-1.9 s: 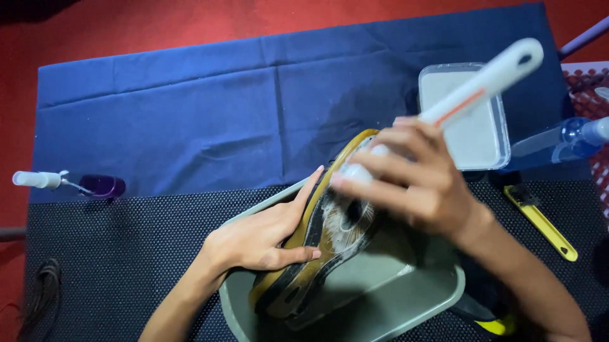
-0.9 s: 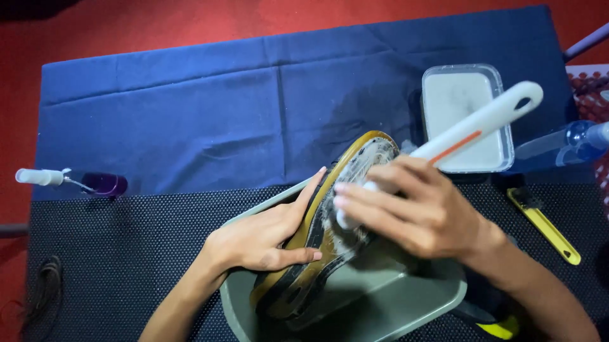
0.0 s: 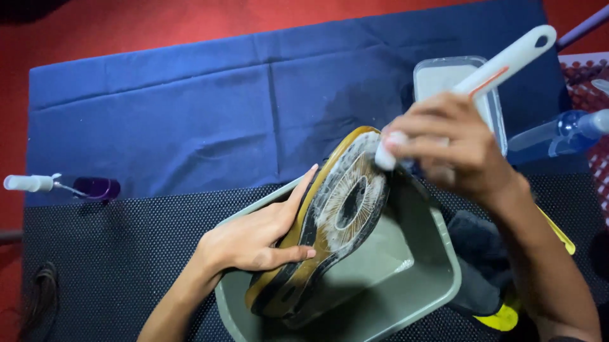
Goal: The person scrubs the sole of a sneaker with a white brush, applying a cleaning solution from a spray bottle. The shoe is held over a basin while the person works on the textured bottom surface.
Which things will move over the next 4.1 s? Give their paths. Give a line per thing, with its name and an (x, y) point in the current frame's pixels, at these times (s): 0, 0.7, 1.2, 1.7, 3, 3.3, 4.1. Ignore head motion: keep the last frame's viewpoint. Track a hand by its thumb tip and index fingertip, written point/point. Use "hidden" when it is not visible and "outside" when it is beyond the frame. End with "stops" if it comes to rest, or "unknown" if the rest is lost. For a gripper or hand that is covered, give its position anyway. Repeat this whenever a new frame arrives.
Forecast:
white brush with orange stripe: (462, 95) (455, 123) (447, 147) (460, 139) (445, 146) (477, 111) (469, 112)
right hand: (409, 142)/(387, 149) (411, 182)/(393, 183) (390, 226)/(376, 225) (386, 228)/(376, 226) (389, 212)/(370, 208) (426, 155)/(387, 166) (409, 160)/(378, 146)

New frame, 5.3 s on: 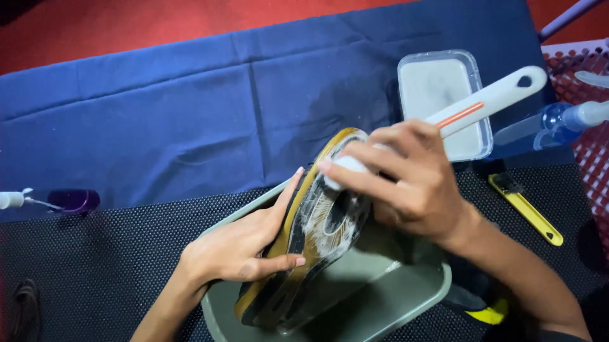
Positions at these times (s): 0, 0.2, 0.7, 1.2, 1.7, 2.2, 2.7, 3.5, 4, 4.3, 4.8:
white brush with orange stripe: (433, 125) (430, 128) (428, 113) (397, 147) (385, 168) (383, 189) (386, 184) (394, 179) (420, 127) (417, 126) (424, 164)
left hand: (305, 264)/(301, 172) (305, 263)/(300, 171) (305, 263)/(299, 170) (304, 262)/(298, 170) (302, 265)/(298, 171) (296, 273)/(297, 172) (296, 275)/(299, 171) (303, 287)/(298, 170) (301, 282)/(297, 172) (302, 277)/(299, 171) (302, 276)/(301, 171)
right hand: (369, 166)/(338, 156) (358, 175)/(330, 159) (359, 176)/(339, 165) (320, 221)/(315, 215) (311, 246)/(308, 243) (313, 268)/(306, 259) (308, 268)/(302, 259) (309, 269)/(303, 264) (334, 216)/(322, 214) (340, 208)/(328, 205) (341, 230)/(332, 227)

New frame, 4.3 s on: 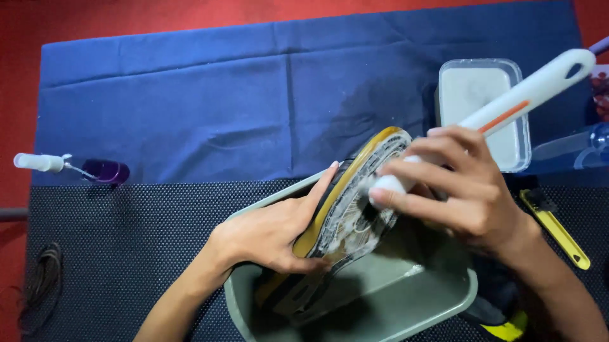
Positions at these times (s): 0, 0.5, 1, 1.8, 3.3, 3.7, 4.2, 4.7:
white brush with orange stripe: (480, 124) (478, 165) (493, 132) (509, 126) (495, 162) (503, 168) (493, 176) (441, 210)
right hand: (384, 201)/(371, 196) (381, 223)/(371, 219) (418, 198)/(397, 184) (444, 212)/(403, 190) (402, 235)/(388, 232) (390, 243)/(390, 240) (391, 244)/(375, 240) (372, 273)/(361, 261)

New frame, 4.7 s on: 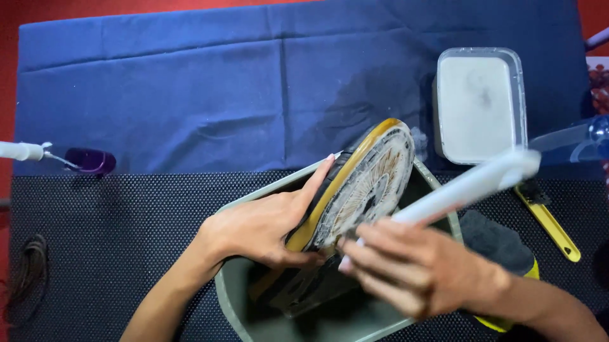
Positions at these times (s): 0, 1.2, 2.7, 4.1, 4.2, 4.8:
white brush with orange stripe: (436, 205) (493, 149) (527, 129) (472, 166) (484, 160) (468, 177)
right hand: (366, 269)/(355, 257) (384, 205)/(366, 188) (452, 150)/(417, 126) (400, 208)/(370, 191) (397, 213)/(366, 194) (389, 229)/(373, 218)

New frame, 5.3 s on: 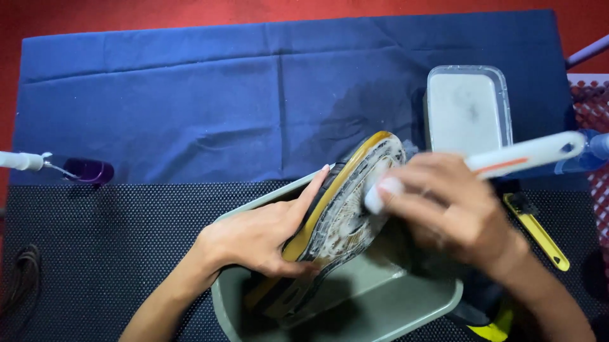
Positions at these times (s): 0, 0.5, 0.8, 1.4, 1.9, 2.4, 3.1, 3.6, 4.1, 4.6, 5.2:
white brush with orange stripe: (474, 168) (492, 140) (484, 141) (481, 133) (471, 156) (474, 159) (467, 174) (473, 181) (485, 162) (450, 206) (454, 195)
right hand: (404, 212)/(381, 191) (411, 173)/(395, 164) (410, 182)/(393, 168) (413, 185)/(390, 179) (409, 223)/(377, 201) (403, 222)/(375, 206) (390, 232)/(368, 228) (384, 248)/(367, 238) (404, 231)/(379, 223) (377, 255)/(362, 250) (374, 258)/(356, 250)

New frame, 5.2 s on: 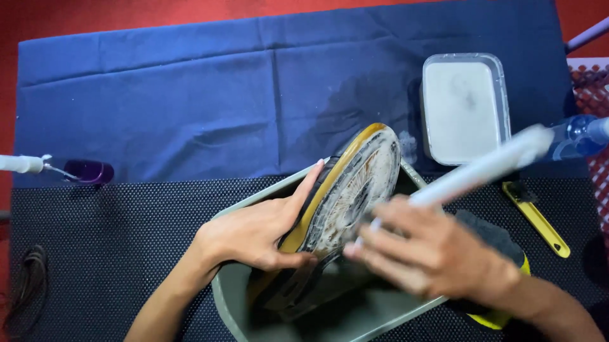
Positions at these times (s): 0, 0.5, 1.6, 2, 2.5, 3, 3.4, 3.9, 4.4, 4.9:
white brush with orange stripe: (449, 187) (426, 212) (446, 171) (475, 113) (493, 104) (504, 108) (493, 123) (478, 142) (437, 205) (435, 207)
right hand: (371, 251)/(353, 244) (354, 268)/(339, 257) (365, 211)/(366, 199) (402, 166)/(392, 155) (426, 174)/(398, 160) (423, 191)/(396, 182) (399, 207)/(389, 205) (398, 218)/(385, 218) (369, 252)/(362, 251) (365, 264)/(349, 255)

